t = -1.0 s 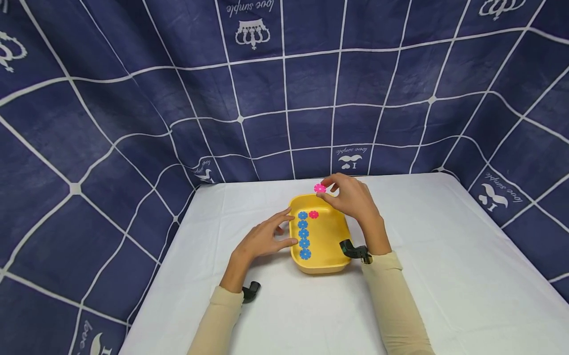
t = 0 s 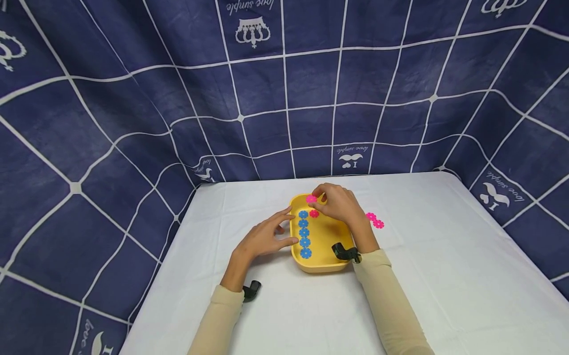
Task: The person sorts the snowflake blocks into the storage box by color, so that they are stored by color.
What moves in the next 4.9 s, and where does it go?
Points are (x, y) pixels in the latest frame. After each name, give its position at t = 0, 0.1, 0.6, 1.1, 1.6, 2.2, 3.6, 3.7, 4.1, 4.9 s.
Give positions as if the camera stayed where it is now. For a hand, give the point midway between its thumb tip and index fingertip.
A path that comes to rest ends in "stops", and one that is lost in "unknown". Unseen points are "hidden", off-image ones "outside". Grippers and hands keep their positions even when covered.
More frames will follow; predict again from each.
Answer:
pink snowflake block: (311, 199) (312, 201) (311, 209) (311, 217) (314, 222) stops
right hand: (309, 202) (310, 204) (309, 212) (309, 220) (312, 226) (311, 225) (299, 199) (300, 199) (309, 196) (347, 188)

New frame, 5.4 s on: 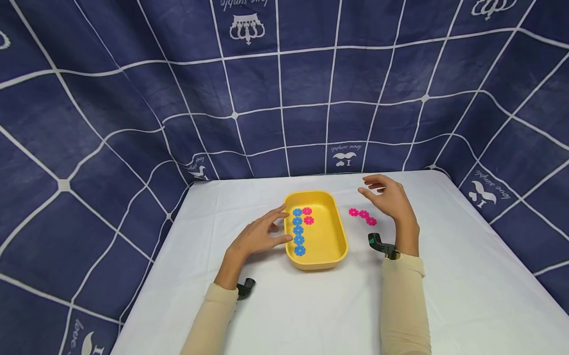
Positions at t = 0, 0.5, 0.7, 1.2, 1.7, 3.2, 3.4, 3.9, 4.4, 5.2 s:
pink snowflake block: (353, 212) (353, 212) (353, 212) (353, 212) (354, 211) (355, 192) (356, 189) (357, 185) (342, 189) (310, 198)
right hand: (361, 185) (363, 193) (361, 198) (357, 210) (355, 213) (356, 194) (357, 190) (359, 187) (343, 190) (309, 199)

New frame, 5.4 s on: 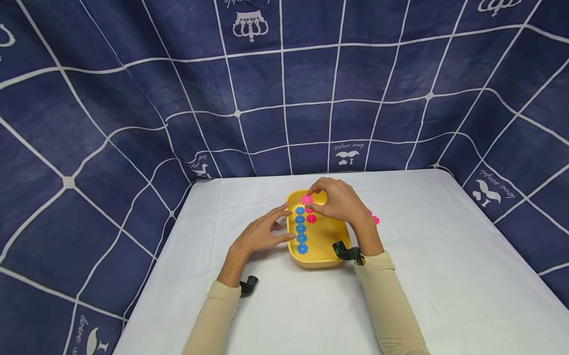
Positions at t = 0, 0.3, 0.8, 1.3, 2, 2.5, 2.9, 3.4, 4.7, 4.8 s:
pink snowflake block: (307, 200) (307, 201) (308, 206) (308, 211) (309, 223) (311, 227) stops
right hand: (307, 201) (307, 203) (307, 209) (305, 213) (305, 228) (306, 231) (311, 232) (308, 234) (298, 219) (298, 220)

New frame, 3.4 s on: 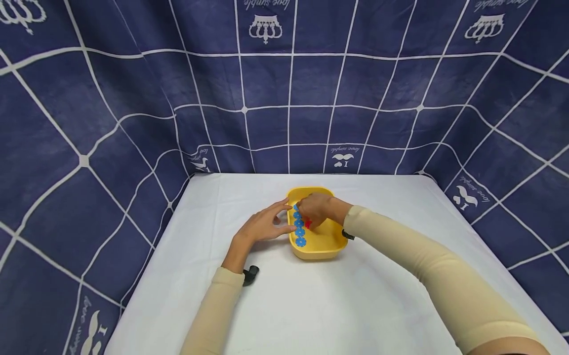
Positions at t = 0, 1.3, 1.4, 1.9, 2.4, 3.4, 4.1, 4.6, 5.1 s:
right hand: (308, 228) (300, 213) (300, 214) (314, 210) (339, 206) (371, 205) (369, 213) (369, 219) (369, 221)

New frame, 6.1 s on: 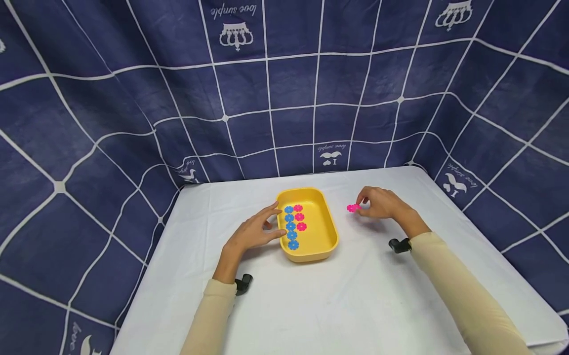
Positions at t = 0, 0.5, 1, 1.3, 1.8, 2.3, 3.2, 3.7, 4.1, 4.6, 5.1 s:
pink snowflake block: (355, 207) (355, 200) (340, 204) (324, 209) (300, 218) (299, 220) (300, 223) (297, 225) (297, 230) (301, 235) (302, 233)
right hand: (357, 210) (356, 202) (339, 207) (322, 212) (298, 220) (297, 222) (298, 225) (294, 229) (294, 233) (299, 237) (299, 236)

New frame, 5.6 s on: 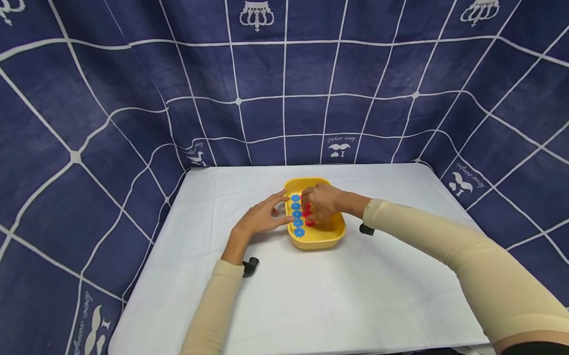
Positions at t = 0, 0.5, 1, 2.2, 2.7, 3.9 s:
right hand: (304, 217) (301, 205) (301, 204) (346, 190) (355, 188) (361, 192)

